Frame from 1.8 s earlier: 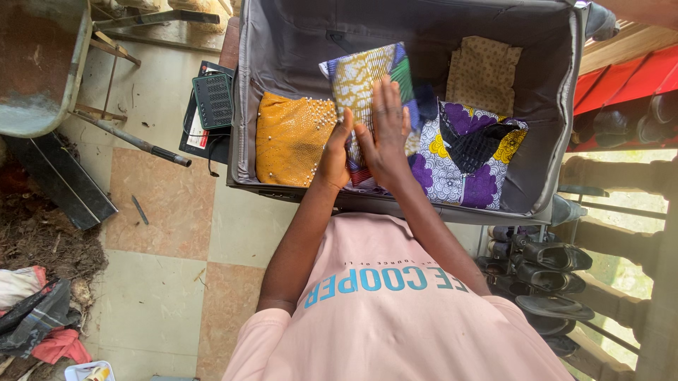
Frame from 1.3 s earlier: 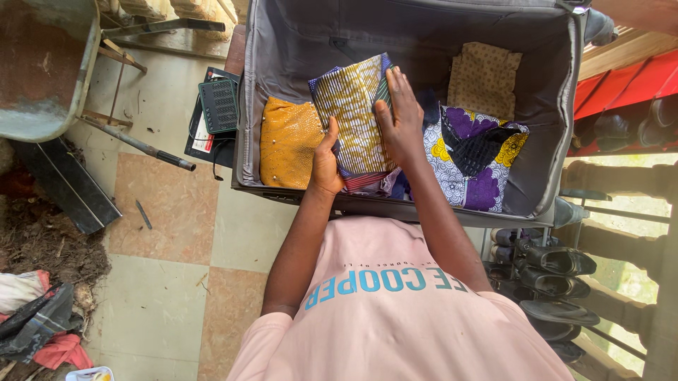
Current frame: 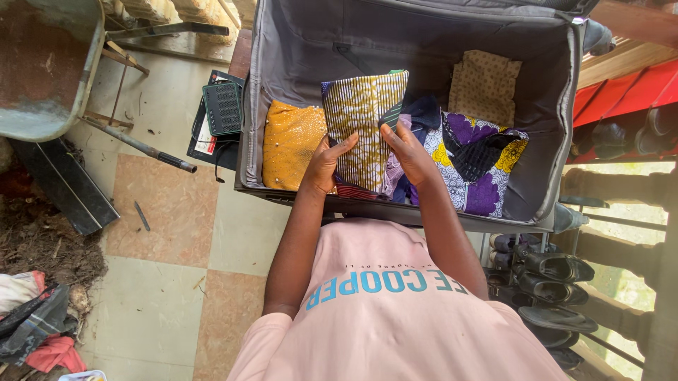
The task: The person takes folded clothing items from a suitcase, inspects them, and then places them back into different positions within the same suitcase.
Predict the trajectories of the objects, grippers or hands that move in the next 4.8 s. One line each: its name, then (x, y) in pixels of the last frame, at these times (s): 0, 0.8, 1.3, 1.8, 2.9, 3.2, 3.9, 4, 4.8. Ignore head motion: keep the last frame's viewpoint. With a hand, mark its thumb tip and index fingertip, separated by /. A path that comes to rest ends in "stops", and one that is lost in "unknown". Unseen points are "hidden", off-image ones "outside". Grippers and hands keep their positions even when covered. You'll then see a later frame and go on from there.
gold striped wax-print cloth: (364, 127) (364, 142) (355, 147) (365, 140) (346, 112) (339, 107) (349, 136) (354, 144) (326, 236)
left hand: (356, 139)/(356, 124) (356, 136)/(358, 121) (332, 115)/(333, 90) (339, 128)/(341, 119) (319, 124)/(313, 102) (320, 121)/(309, 92) (320, 144)/(315, 116) (324, 151)/(318, 123) (279, 260)/(284, 236)
right hand: (383, 129)/(374, 118) (368, 139)/(369, 129) (377, 131)/(367, 120) (393, 123)/(395, 109) (389, 115)/(384, 102) (356, 123)/(367, 106) (375, 125)/(373, 119) (381, 129)/(376, 123) (343, 205)/(331, 194)

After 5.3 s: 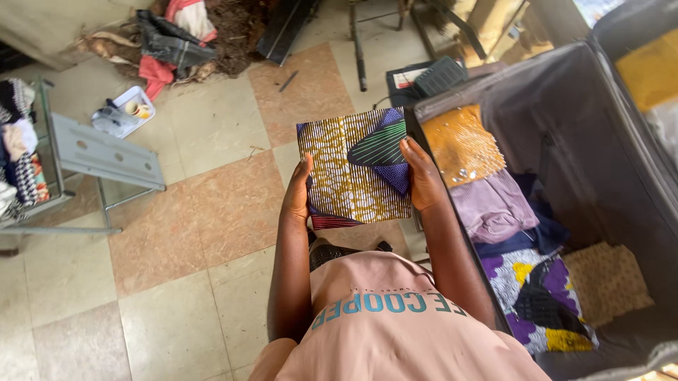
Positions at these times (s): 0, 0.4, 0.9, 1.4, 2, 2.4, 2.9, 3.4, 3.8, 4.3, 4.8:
gold striped wax-print cloth: (354, 168) (286, 157) (200, 155) (113, 184) (25, 174) outside outside outside outside outside outside
left hand: (307, 155)/(310, 151) (242, 152)/(258, 145) (158, 161)/(178, 159) (70, 206)/(100, 196) outside/(5, 195) outside outside outside outside outside outside
right hand: (408, 144)/(398, 135) (314, 128)/(310, 120) (203, 121)/(207, 116) (100, 143)/(107, 143) (4, 131)/(14, 137) outside outside outside outside outside outside

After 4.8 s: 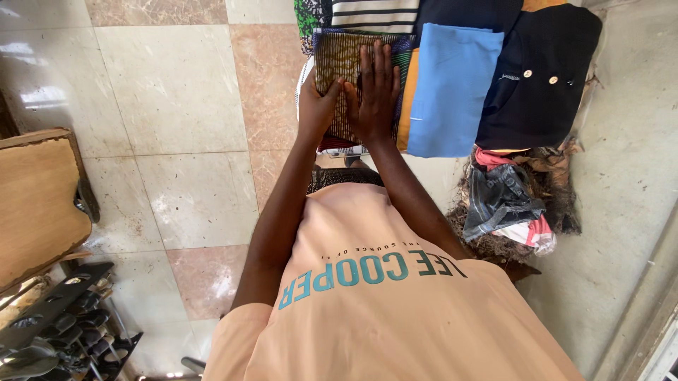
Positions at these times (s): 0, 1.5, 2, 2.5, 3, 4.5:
left hand: (342, 77)/(336, 66) (325, 89)/(318, 80) (312, 114)/(321, 110) (317, 121)/(321, 123) (306, 119)/(321, 128) (326, 101)/(328, 106)
right hand: (349, 80)/(367, 48) (341, 84)/(342, 50) (309, 78)/(322, 38) (328, 77)/(332, 37) (318, 30)/(336, 46) (334, 104)/(346, 64)

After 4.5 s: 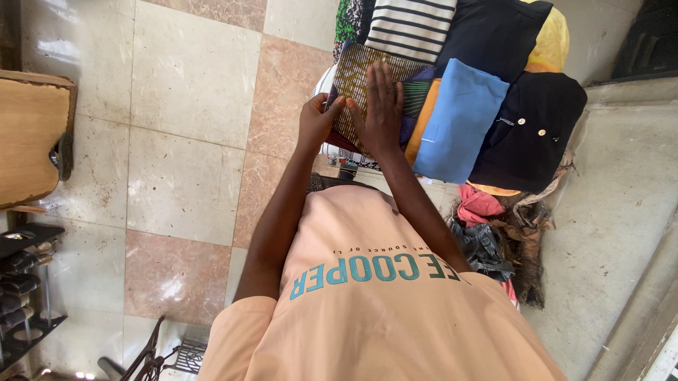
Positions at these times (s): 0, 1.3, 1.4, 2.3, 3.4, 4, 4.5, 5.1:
left hand: (342, 98)/(342, 104) (389, 118)/(377, 88) (389, 120)/(378, 90) (384, 115)/(373, 88) (97, 341)/(114, 250) outside outside outside
right hand: (349, 100)/(369, 68) (365, 105)/(380, 72) (365, 105)/(379, 71) (380, 104)/(403, 76) (231, 261)/(157, 219) outside/(32, 360) outside outside

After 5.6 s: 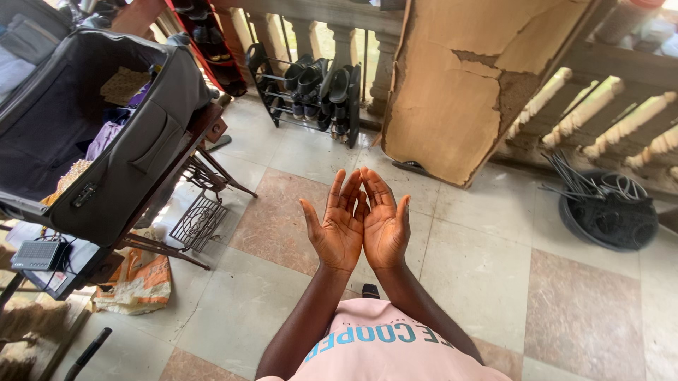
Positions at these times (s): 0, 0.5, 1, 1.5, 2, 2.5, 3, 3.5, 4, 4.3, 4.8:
left hand: (298, 203)/(342, 172) (285, 194)/(316, 158) (241, 203)/(265, 165) (166, 178)/(196, 144) (76, 187)/(107, 152) (59, 187)/(90, 153) (32, 145)/(56, 115) (63, 89)/(84, 65) (59, 91)/(80, 71) (38, 82)/(62, 63) outside
right hand: (412, 197)/(372, 173) (381, 158)/(341, 151) (327, 150)/(288, 153) (247, 126)/(216, 130) (153, 127)/(126, 136) (131, 125)/(105, 138) (100, 82)/(71, 98) (126, 38)/(102, 55) (111, 35)/(90, 55) (91, 30)/(71, 48) (29, 44)/(11, 63)

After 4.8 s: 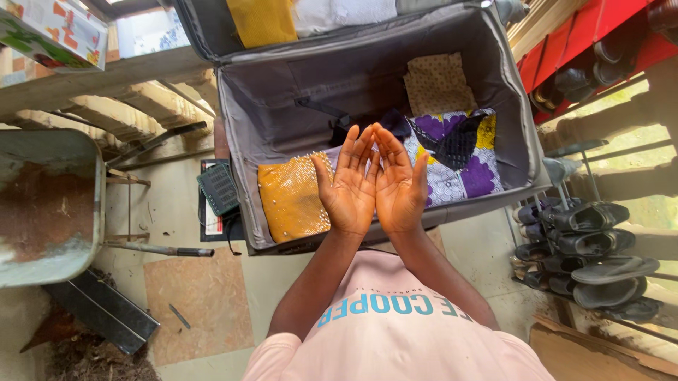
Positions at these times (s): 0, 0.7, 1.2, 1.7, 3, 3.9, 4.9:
left hand: (311, 158)/(356, 128) (300, 136)/(322, 114) (299, 146)/(316, 127) (297, 158)/(309, 147) (265, 173)/(275, 161) (291, 172)/(259, 173) (266, 165)/(268, 169)
right hand: (432, 156)/(386, 131) (382, 114)/(345, 109) (374, 104)/(341, 108) (345, 129)/(332, 134) (331, 157)/(333, 137) (305, 181)/(308, 166) (327, 196)/(312, 178)

